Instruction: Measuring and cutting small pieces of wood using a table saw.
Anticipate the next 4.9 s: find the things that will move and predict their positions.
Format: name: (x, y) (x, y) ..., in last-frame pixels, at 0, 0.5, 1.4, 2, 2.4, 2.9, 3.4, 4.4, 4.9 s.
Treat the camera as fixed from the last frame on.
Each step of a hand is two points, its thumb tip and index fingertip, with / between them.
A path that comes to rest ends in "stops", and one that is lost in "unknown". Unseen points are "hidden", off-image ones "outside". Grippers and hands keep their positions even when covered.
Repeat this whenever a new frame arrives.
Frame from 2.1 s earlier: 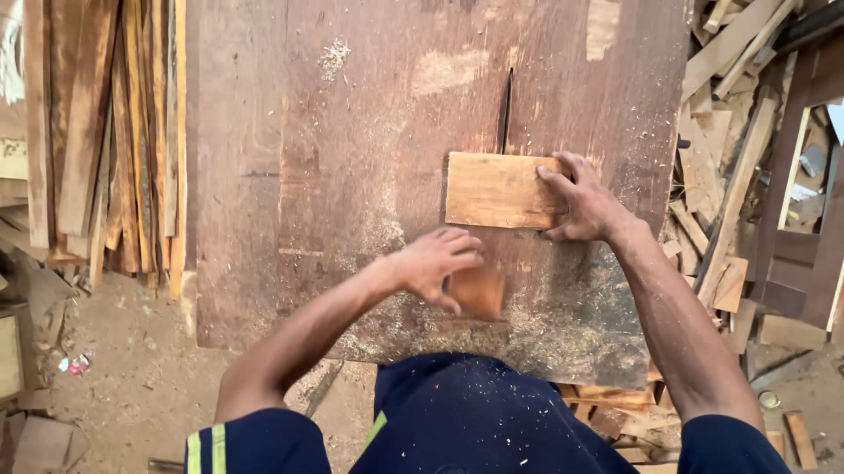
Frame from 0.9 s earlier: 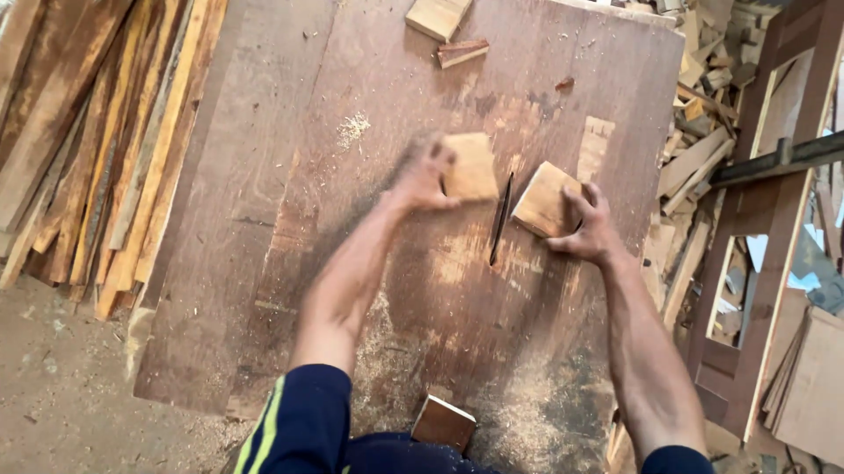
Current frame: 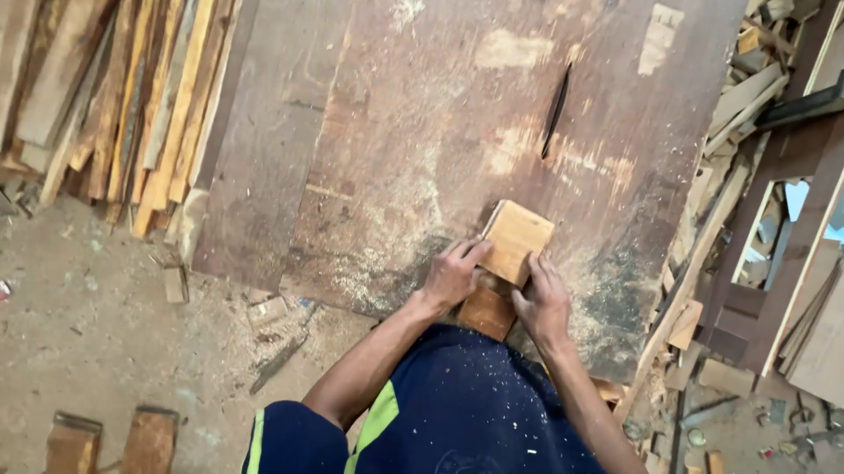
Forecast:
light tan wood block: hidden hidden hidden hidden (526, 184) (513, 174) (523, 150) (526, 127) (536, 113)
light tan square wood block: (516, 242) (517, 242) (504, 196) (506, 187) (501, 178) (393, 214) stops
left hand: (483, 272)/(488, 242) (486, 269)/(491, 243) (488, 234)/(490, 192) (489, 227)/(491, 182) (524, 213)/(483, 170) (500, 216)/(497, 164) (506, 184)/(506, 141) (502, 157)/(509, 114) (513, 143)/(519, 99)
right hand: (515, 294)/(533, 256) (515, 289)/(535, 255) (528, 238)/(527, 221) (526, 230)/(525, 214) (531, 228)/(528, 209) (533, 221)/(529, 201) (541, 200)/(537, 179) (536, 243)/(550, 221) (536, 243)/(551, 218)

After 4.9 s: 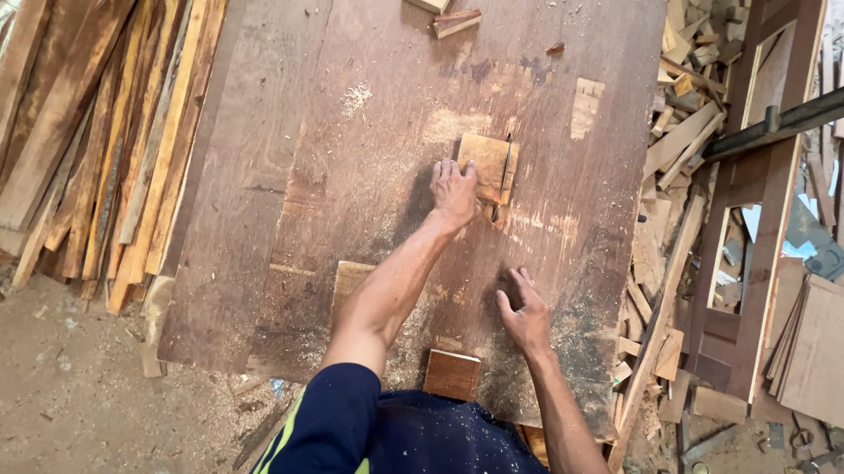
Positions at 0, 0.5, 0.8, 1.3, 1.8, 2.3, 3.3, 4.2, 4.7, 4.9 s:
light tan wood block: (487, 169) (471, 256) (485, 252) (487, 242) (487, 234) (488, 209) (524, 322) (519, 368) stops
light tan square wood block: (351, 284) (351, 284) (351, 284) (351, 284) (351, 284) (351, 284) (351, 284) (489, 283) (493, 242) (491, 239)
left hand: (468, 198)/(469, 157) (469, 303)/(453, 277) (455, 273)/(451, 251) (460, 257)/(454, 244) (456, 254)/(459, 221) (457, 229)/(461, 188) (483, 351)/(473, 313) (467, 302)/(461, 270) (464, 260)/(464, 230) (463, 257)/(467, 212)
right hand: (499, 295)/(512, 269) (482, 315)/(512, 276) (496, 286)/(516, 253) (507, 276)/(523, 227) (508, 270)/(521, 224) (510, 246)/(520, 203) (518, 356)/(550, 301) (504, 344)/(531, 288) (512, 277)/(523, 230) (513, 273)/(522, 230)

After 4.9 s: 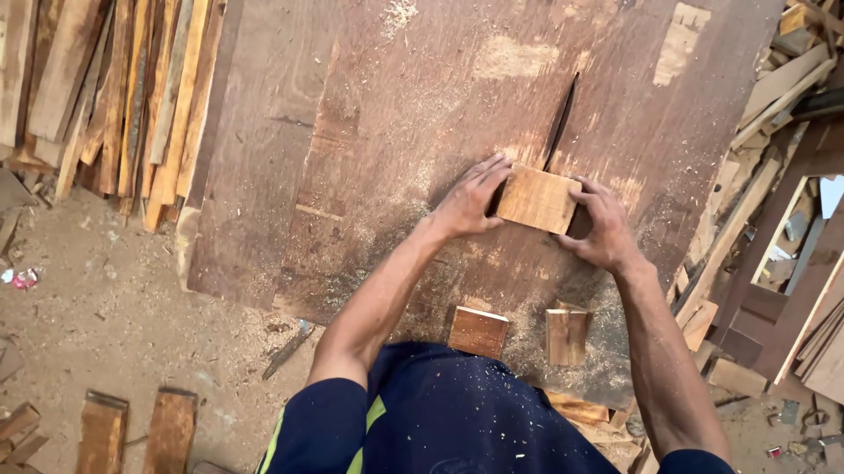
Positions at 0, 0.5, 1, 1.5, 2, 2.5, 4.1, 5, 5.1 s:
light tan square wood block: (538, 199) (536, 178) (515, 125) (560, 324) (596, 380) (614, 419) hidden hidden hidden
small tan wood block: hidden hidden (571, 155) (594, 350) hidden hidden hidden hidden hidden
left hand: (503, 218)/(511, 168) (499, 202)/(513, 140) (510, 162)/(505, 117) (530, 347)/(529, 292) (549, 377)/(557, 315) (573, 403)/(603, 347) (574, 397)/(592, 378) (557, 338)/(556, 331) (564, 350)/(562, 341)
right hand: (559, 238)/(573, 189) (554, 220)/(568, 176) (565, 190)/(584, 153) (590, 395)/(640, 334) (575, 379)/(585, 347) (593, 402)/(605, 375) unknown

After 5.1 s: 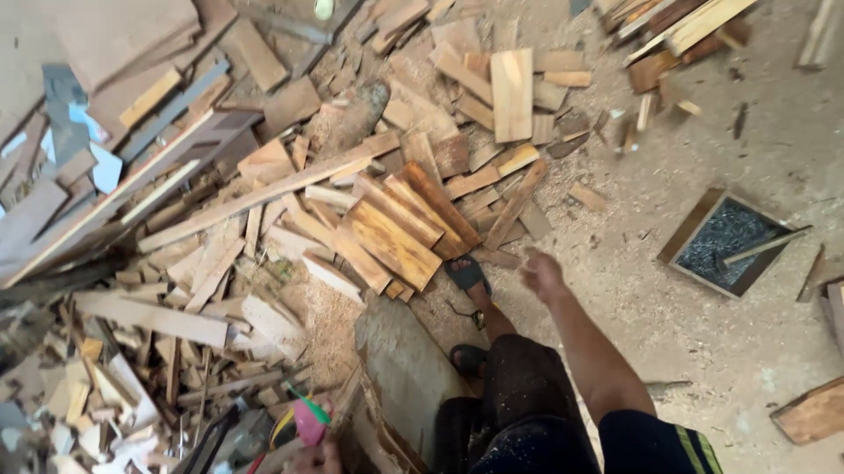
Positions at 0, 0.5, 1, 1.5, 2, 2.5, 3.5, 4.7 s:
narrow pale wood plank: (363, 259) (363, 259) (363, 259) (363, 259) (363, 259) (362, 205) (394, 203) outside
wide orange wood plank: (393, 246) (393, 246) (391, 186) (388, 202) (373, 192) (343, 192) (343, 192) (349, 347)
left hand: (327, 436)/(321, 448) (337, 381)/(339, 400) (367, 383)/(362, 394) (345, 351)/(339, 368) unknown
right hand: (535, 256)/(532, 246) (469, 251)/(476, 251) (417, 240)/(427, 210) (429, 253)/(445, 227) (427, 223)/(442, 216) (388, 227)/(394, 219) (416, 217)/(420, 197) (395, 369)/(380, 336)

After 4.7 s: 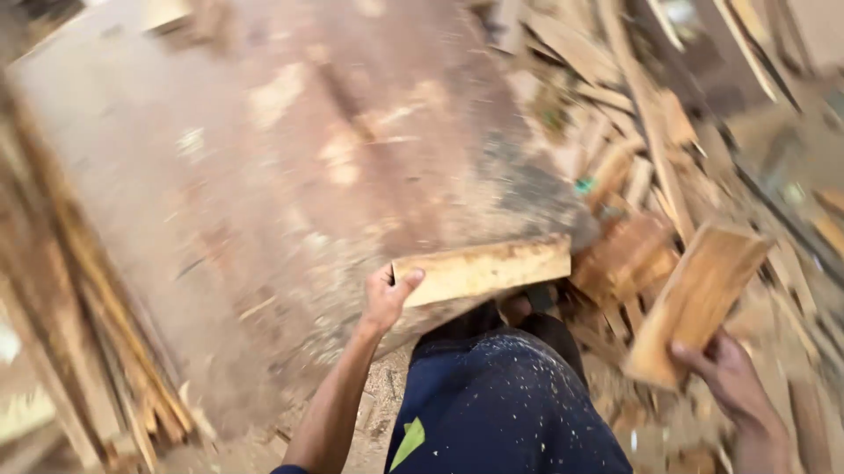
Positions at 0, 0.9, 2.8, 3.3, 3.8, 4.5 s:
reddish-brown wood block: hidden (400, 297) hidden hidden hidden (360, 261)
narrow pale wood plank: (481, 270) (427, 217) (496, 220) (496, 220) (496, 220) (414, 230)
wide orange wood plank: (696, 303) (545, 271) stops
left hand: (421, 274)/(424, 266) (351, 263)/(347, 248) unknown
right hand: (681, 343)/(681, 319) (420, 316)/(392, 266) unknown

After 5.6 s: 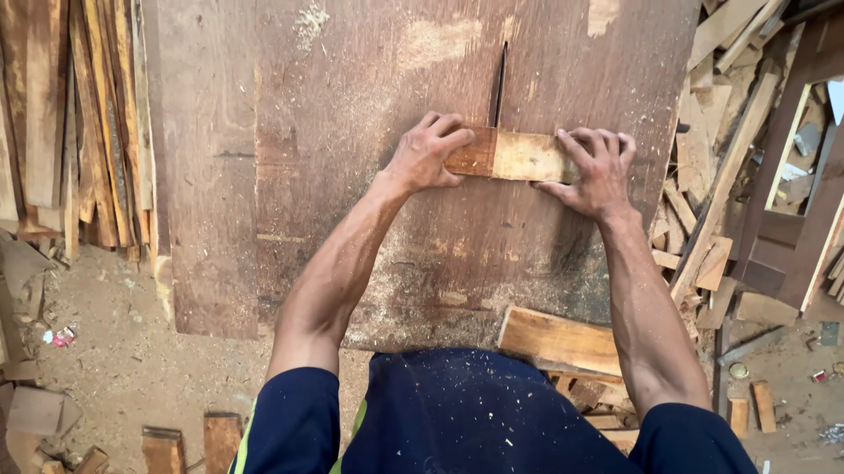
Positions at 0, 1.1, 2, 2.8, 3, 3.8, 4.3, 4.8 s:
reddish-brown wood block: (471, 151) (444, 225) (489, 244) (488, 256) (478, 236) (473, 171) (468, 163) (460, 131)
narrow pale wood plank: (527, 157) (558, 178) hidden hidden (529, 237) (519, 175) (516, 167) (532, 154)
left hand: (457, 180)/(470, 137) (445, 233)/(443, 217) (480, 265)/(467, 229) (464, 269)/(474, 232) (459, 249)/(471, 218) (456, 196)/(467, 155) (453, 189)/(462, 146) (450, 180)/(447, 133)
right hand: (537, 194)/(558, 135) (560, 210)/(588, 155) (499, 275)/(509, 222) (496, 275)/(501, 226) (530, 266)/(537, 212) (527, 207)/(530, 156) (524, 198)/(529, 149) (540, 187)/(549, 146)

